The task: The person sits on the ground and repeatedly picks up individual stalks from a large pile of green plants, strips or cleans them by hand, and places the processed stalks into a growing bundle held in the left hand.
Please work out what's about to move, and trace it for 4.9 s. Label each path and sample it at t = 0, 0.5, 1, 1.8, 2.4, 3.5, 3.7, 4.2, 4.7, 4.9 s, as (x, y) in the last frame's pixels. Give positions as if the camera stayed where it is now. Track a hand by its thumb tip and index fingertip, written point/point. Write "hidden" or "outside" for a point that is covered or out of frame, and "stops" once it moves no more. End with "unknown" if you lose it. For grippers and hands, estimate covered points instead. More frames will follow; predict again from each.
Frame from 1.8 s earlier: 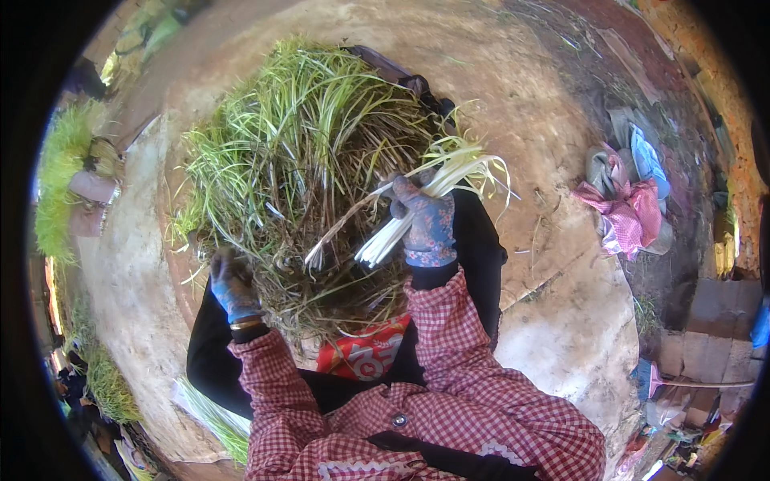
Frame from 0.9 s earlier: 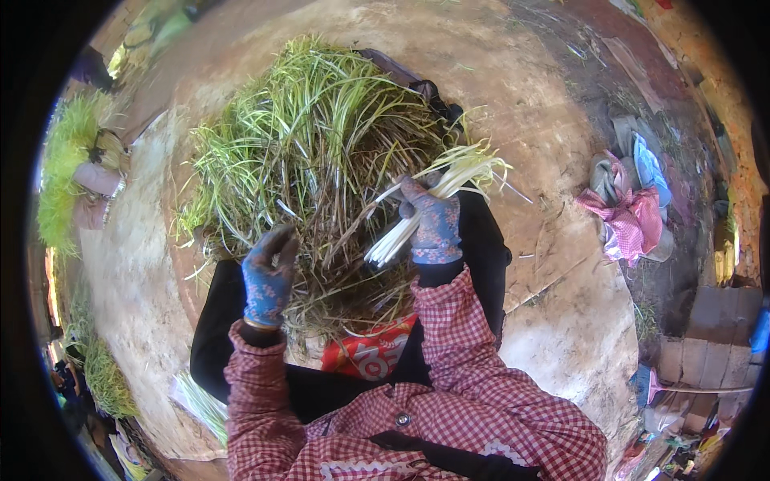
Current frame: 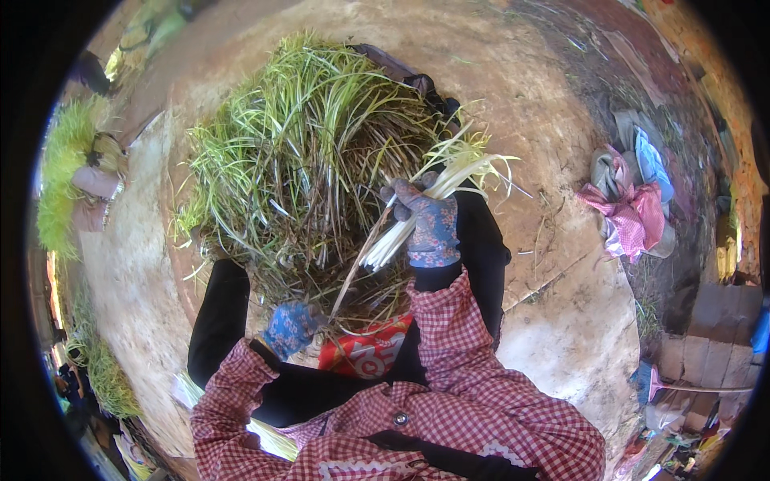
bundle of pale cleaned stalks: (431, 200) (426, 196) (434, 198) (405, 195) (409, 201) (416, 191) (419, 193) (427, 193) (414, 191) (405, 192)
single green stalk: hidden hidden hidden hidden (266, 162) (374, 162) (381, 181) (389, 187) (350, 157) (388, 164)
left hand: (310, 326)/(320, 325) (351, 225)/(344, 202) (304, 238)/(295, 217) (259, 179)/(260, 179) (251, 215)/(249, 193) (366, 233)/(372, 219) (339, 282)/(353, 275) (303, 273)/(298, 252) (335, 203)/(332, 201) (355, 209)/(352, 207)
right hand: (402, 182)/(421, 180) (400, 179)/(419, 177) (420, 175)/(432, 174) (400, 184)/(404, 174) (387, 194)/(398, 182) (380, 189)/(386, 188) (383, 187)/(397, 188) (396, 182)/(411, 180) (378, 184)/(392, 183) (371, 196)/(386, 191)

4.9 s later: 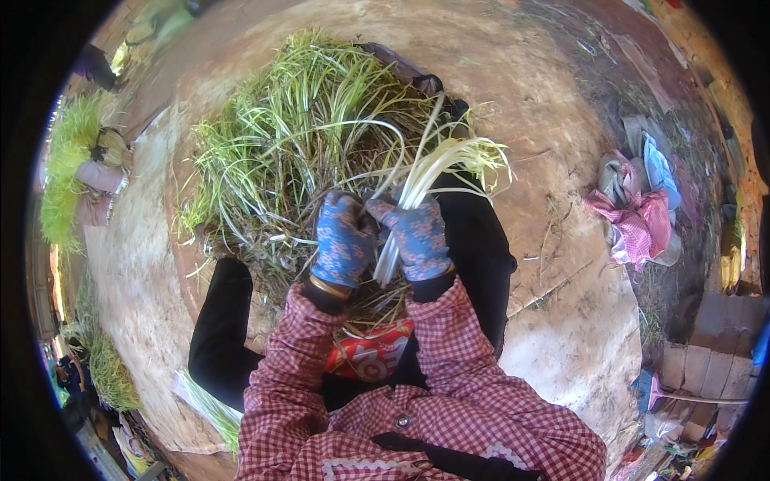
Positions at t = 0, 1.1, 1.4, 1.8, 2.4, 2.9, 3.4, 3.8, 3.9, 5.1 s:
bundle of pale cleaned stalks: (411, 197) (427, 208) (454, 217) (449, 218) (426, 197) (430, 199) (456, 208) (439, 203) (435, 202) (458, 218)
single green stalk: hidden hidden (331, 168) (323, 146) (399, 174) (407, 176) (423, 188) (416, 178) (411, 177) (404, 200)
left hand: (360, 213)/(357, 211) (335, 193)/(331, 181) (286, 210)/(283, 198) (289, 218)/(289, 211) (370, 231)/(362, 208) (362, 218)/(357, 198) (317, 276)/(318, 275) (346, 236)/(346, 224) (370, 223)/(370, 211) (335, 236)/(337, 220)
right hand: (376, 201)/(392, 196) (440, 178)/(422, 175) (507, 200)/(495, 185) (472, 198)/(473, 181) (384, 191)/(396, 188) (395, 188)/(415, 188) (429, 183)/(447, 183) (407, 187)/(429, 188) (402, 189)/(424, 188) (464, 182)/(461, 167)

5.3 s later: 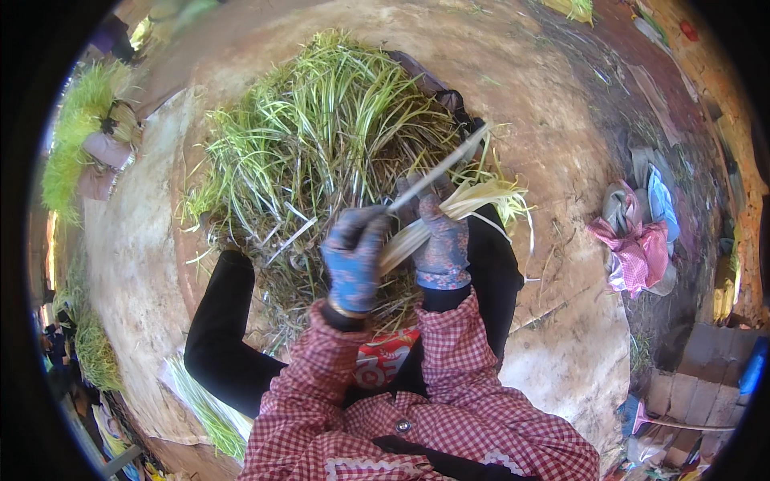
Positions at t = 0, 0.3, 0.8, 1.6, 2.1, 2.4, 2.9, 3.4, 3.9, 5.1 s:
bundle of pale cleaned stalks: (443, 214) (451, 213) (485, 230) (478, 230) (442, 214) (429, 212) (437, 215) (458, 214) (434, 210) (474, 228)
single green stalk: (436, 172) (443, 202) hidden hidden hidden hidden hidden hidden hidden hidden
single green stalk: hidden hidden hidden (304, 159) (371, 169) (393, 183) (403, 196) (421, 199) (410, 184) (447, 206)
left hand: (375, 226)/(374, 213) (396, 236)/(397, 227) (336, 212)/(336, 211) (290, 215)/(289, 207) (355, 240)/(353, 229) (372, 247)/(370, 238) (351, 222)/(353, 223) (273, 239)/(264, 223) (380, 225)/(376, 216) (286, 303)/(287, 299)
right hand: (435, 198)/(443, 174) (426, 202)/(436, 189) (491, 197)/(493, 196) (500, 207)/(491, 210) (410, 203)/(418, 200) (397, 208)/(410, 206) (402, 210)/(418, 205) (425, 199)/(445, 197) (397, 207)/(412, 204) (473, 194)/(481, 197)

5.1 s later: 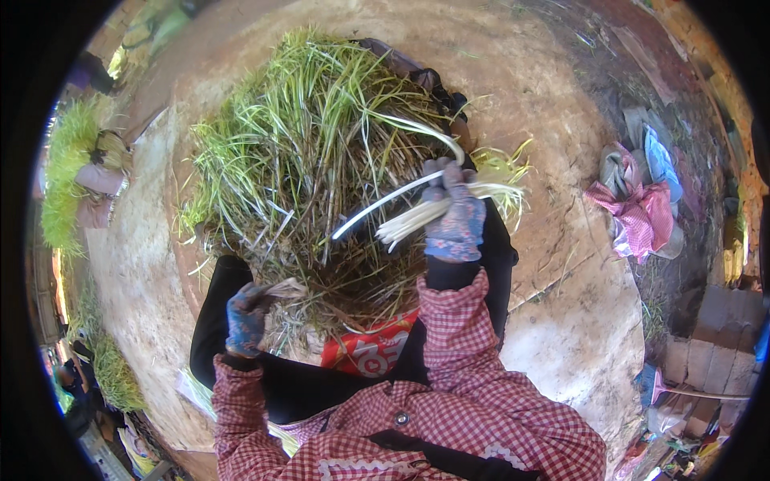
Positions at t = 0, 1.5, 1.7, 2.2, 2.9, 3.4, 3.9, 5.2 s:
bundle of pale cleaned stalks: (450, 202) (415, 188) (419, 187) (418, 185) (416, 187) (457, 198) (433, 195) (403, 190)
single green stalk: hidden (326, 154) (368, 169) (385, 147) (410, 157) (433, 177) (412, 182) hidden
left hand: (278, 300)/(277, 295) (321, 230)/(314, 225) (332, 238)/(327, 233) (353, 204)/(355, 192) (367, 224)/(361, 222) (237, 222)/(240, 217) (343, 254)/(335, 228) (340, 233)/(332, 221)
right hand: (443, 168)/(454, 170) (392, 172)/(396, 175) (387, 175)/(395, 172) (375, 188)/(393, 182) (372, 190)/(377, 184) (468, 167)/(464, 158) (422, 171)/(425, 157) (366, 192)/(380, 182)

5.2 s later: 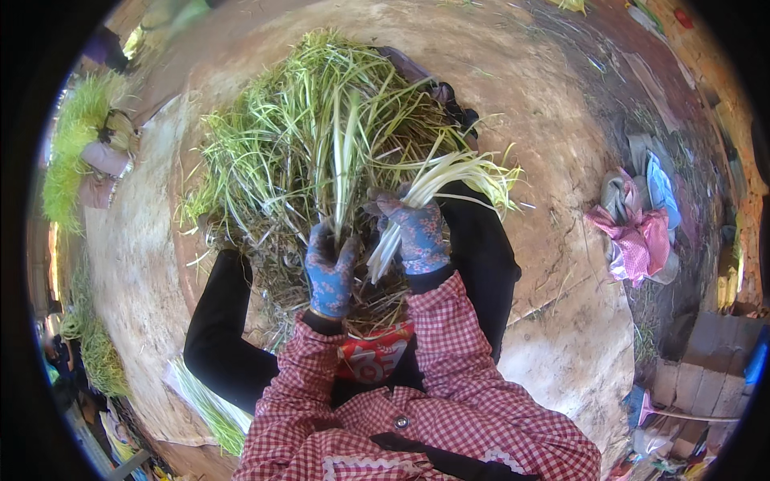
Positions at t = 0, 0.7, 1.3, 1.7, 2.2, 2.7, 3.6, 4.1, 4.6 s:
bundle of pale cleaned stalks: (416, 201) (432, 203) (430, 200) (417, 197) (435, 201) (448, 212) (432, 210) (396, 197) (402, 209)
single green stalk: (345, 168) (417, 183) (414, 180) (367, 146) (336, 145) (420, 195) (427, 189) hidden hidden
left hand: (350, 238)/(343, 225) (326, 221)/(325, 221) (316, 222)/(307, 190) (368, 204)/(365, 191) (329, 195)/(325, 196) (286, 243)/(286, 239) (375, 271)/(378, 237) (371, 236)/(362, 215) (311, 238)/(310, 236)
right hand: (380, 200)/(394, 192) (395, 193)/(402, 190) (397, 190)/(406, 187) (381, 195)/(385, 192) (396, 193)/(410, 192) (439, 181)/(440, 177) (429, 187)/(435, 167) (358, 209)/(367, 193) (377, 199)/(384, 195)

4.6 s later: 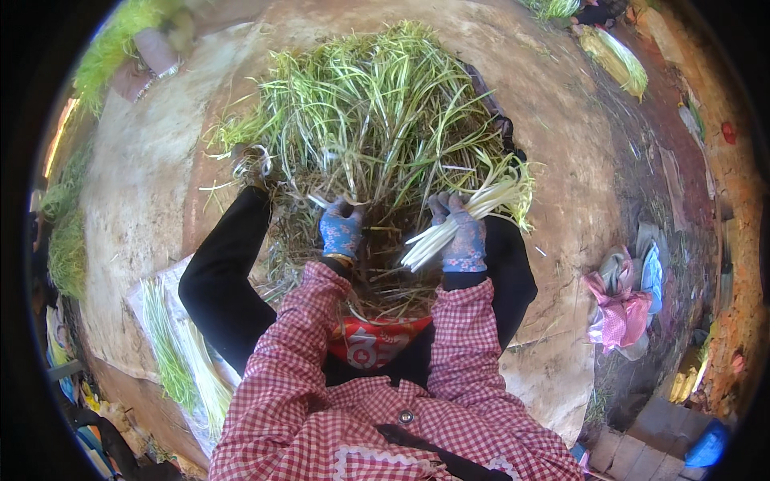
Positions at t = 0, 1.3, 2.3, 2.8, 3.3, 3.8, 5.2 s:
bundle of pale cleaned stalks: (467, 214) (480, 210) (494, 217) (485, 211) (493, 217) (512, 232) (559, 262)
single green stalk: (348, 168) (466, 177) (480, 185) (464, 174) (482, 189) (492, 210) hidden
left hand: (357, 209)/(356, 206) (429, 221)/(438, 211) (427, 233)/(430, 221) (426, 215)/(425, 210) (424, 225)/(422, 222) (285, 274)/(289, 264) (425, 174)/(423, 160)
right hand: (450, 197)/(454, 195) (448, 203)/(460, 201) (467, 200)/(480, 199) (461, 198)/(471, 199) (465, 201)/(480, 202) (521, 207)/(526, 211) (593, 259)/(581, 250)

